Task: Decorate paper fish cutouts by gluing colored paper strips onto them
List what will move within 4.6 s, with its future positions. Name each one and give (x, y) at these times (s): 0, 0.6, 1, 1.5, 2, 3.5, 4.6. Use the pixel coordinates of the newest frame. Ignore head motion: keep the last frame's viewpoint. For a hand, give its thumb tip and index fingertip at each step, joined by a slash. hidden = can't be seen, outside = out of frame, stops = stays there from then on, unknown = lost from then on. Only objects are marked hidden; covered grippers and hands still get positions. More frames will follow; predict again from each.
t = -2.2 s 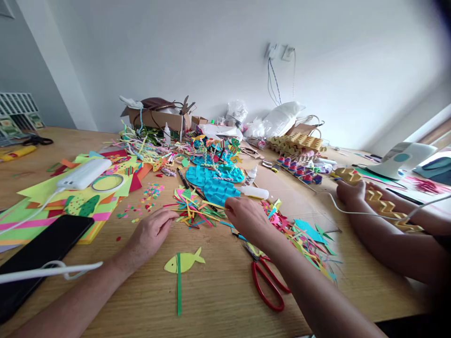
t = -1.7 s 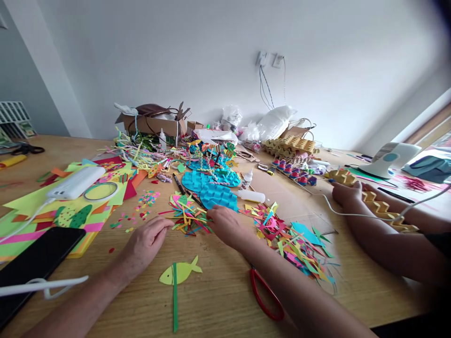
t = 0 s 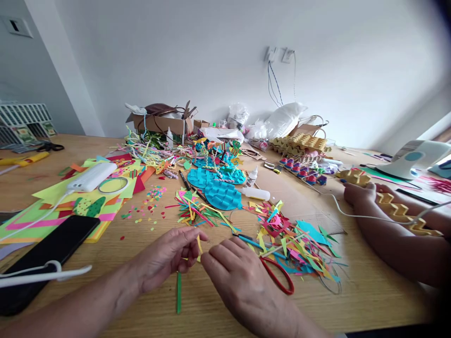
yellow paper strip: (199, 247) (196, 259) (196, 257) (203, 251) (144, 202) (197, 285) (185, 293)
left hand: (200, 229)/(206, 239) (200, 238)/(198, 247) (202, 239)/(199, 247) (209, 236)/(206, 244) (151, 198)/(148, 197) (193, 240)/(185, 251) (181, 246)/(179, 252)
right hand: (207, 262)/(209, 272) (235, 261)/(222, 254) (247, 242)/(240, 244) (217, 257)/(205, 230) (283, 222)/(278, 204) (204, 295)/(196, 295) (188, 305)/(182, 311)

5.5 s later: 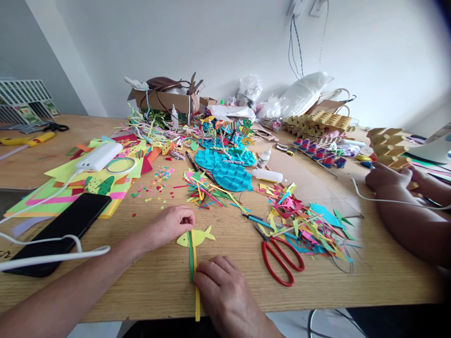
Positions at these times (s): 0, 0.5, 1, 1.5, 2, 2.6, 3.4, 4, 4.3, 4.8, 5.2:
yellow paper strip: (195, 269) (196, 270) (196, 270) (196, 277) (196, 281) (196, 280) (195, 279) (196, 279) (197, 279) (195, 282) (195, 282)
left hand: (191, 226)/(190, 230) (190, 226)/(190, 230) (188, 226)/(190, 228) (187, 219)/(192, 225) (180, 273)/(201, 269) (184, 280)/(201, 272) (171, 266)/(194, 263) (176, 239)/(191, 242) (184, 247)/(195, 247) (190, 267)/(189, 268) (188, 257)/(187, 262)
right hand: (199, 281)/(194, 285) (199, 282)/(194, 284) (197, 283)/(194, 287) outside/(203, 304) (204, 238)/(199, 245) (197, 235)/(196, 243) (200, 222)/(198, 228) (203, 322)/(190, 307) (200, 315)/(196, 316) (199, 280)/(204, 285) (196, 278)/(196, 281)

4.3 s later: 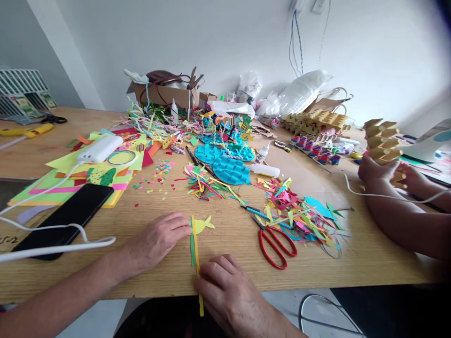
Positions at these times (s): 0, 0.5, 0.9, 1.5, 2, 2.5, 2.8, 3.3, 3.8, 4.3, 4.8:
green paper strip: (192, 249) (192, 249) (192, 243) (194, 241) hidden hidden hidden hidden (204, 242) (212, 228) (204, 221)
left hand: (186, 233)/(196, 234) (192, 251)/(191, 253) (190, 242)/(189, 248) (189, 238)/(197, 240) (197, 240)/(197, 249) (183, 225)/(194, 231) (180, 235)/(194, 234) (181, 239)/(195, 237) (180, 240)/(192, 238) (177, 236)/(192, 235) (204, 212)/(201, 216)
right hand: (201, 292)/(197, 294) (200, 262)/(204, 268) (197, 261)/(197, 264) (199, 251)/(196, 258) (206, 243)/(202, 247) (203, 246)/(197, 249) (204, 248)/(198, 251) (205, 248)/(200, 251) (216, 241)/(211, 248) (220, 231)/(216, 237) (212, 229)/(208, 237)

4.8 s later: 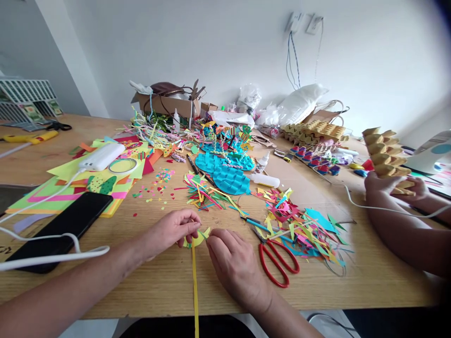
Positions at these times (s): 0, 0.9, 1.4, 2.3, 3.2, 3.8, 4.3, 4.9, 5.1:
left hand: (203, 224)/(200, 228) (207, 218)/(196, 231) (209, 227)/(200, 230) (196, 228)/(195, 232) (193, 226)/(194, 230) (192, 226)/(194, 230) (192, 226)/(195, 231) (188, 221)/(199, 226) (187, 245)/(198, 250)
right hand: (211, 243)/(207, 250) (214, 243)/(208, 249) (213, 244)/(208, 251) (201, 250)/(203, 259) (199, 253)/(200, 258) (198, 253)/(199, 258) (198, 253)/(200, 257) (210, 244)/(202, 248) (214, 239)/(207, 243)

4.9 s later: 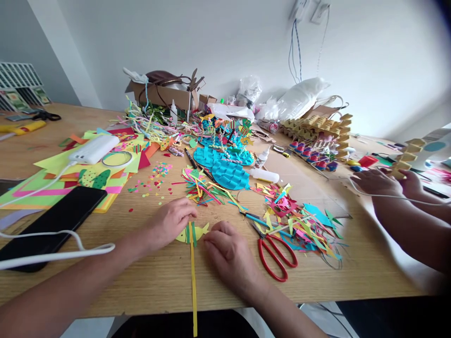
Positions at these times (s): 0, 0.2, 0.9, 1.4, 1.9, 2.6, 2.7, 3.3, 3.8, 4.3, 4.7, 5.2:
yellow paper strip: (193, 277) (193, 277) (193, 277) (193, 277) (193, 277) (194, 270) (195, 270) (204, 268) (219, 260) (242, 241) (223, 270) (208, 248)
left hand: (186, 216)/(197, 221) (185, 241)/(197, 246) (182, 250)/(194, 248) (181, 253)/(195, 249) (163, 279)/(183, 281) (165, 249)/(187, 246) (171, 250)/(190, 245) (177, 251)/(194, 248) (182, 254)/(195, 248) (189, 251)/(191, 260) (213, 234)/(208, 244) (205, 218)/(198, 227)
right hand: (209, 240)/(201, 244) (213, 235)/(206, 239) (197, 233)/(195, 240) (197, 225)/(195, 233) (201, 281)/(197, 279) (198, 297)/(193, 302) (201, 297)/(194, 303) (215, 278)/(207, 284) (228, 257)/(224, 265) (250, 241)/(251, 242) (233, 278)/(221, 280) (217, 265)/(206, 267)

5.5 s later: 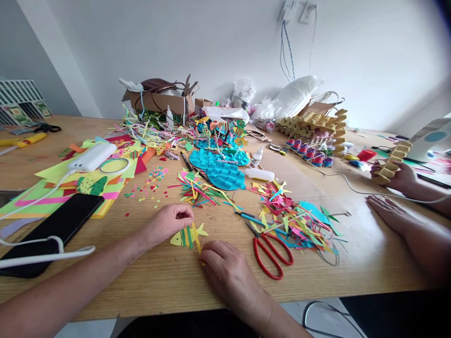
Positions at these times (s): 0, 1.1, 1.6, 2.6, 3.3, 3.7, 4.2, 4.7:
yellow paper strip: (198, 246) (196, 248) (195, 248) (197, 256) stops
left hand: (194, 221)/(192, 225) (188, 221)/(189, 227) (188, 221)/(188, 227) (180, 222)/(192, 227) (183, 266)/(198, 261) (183, 268)/(198, 261) (184, 269)/(199, 262) (157, 260)/(187, 253)
right hand: (204, 257)/(200, 265) (198, 260)/(196, 268) (198, 260)/(196, 268) (214, 261)/(207, 267) (198, 234)/(193, 240) (195, 223)/(193, 228) (195, 224)/(193, 229) (218, 245)/(218, 252)

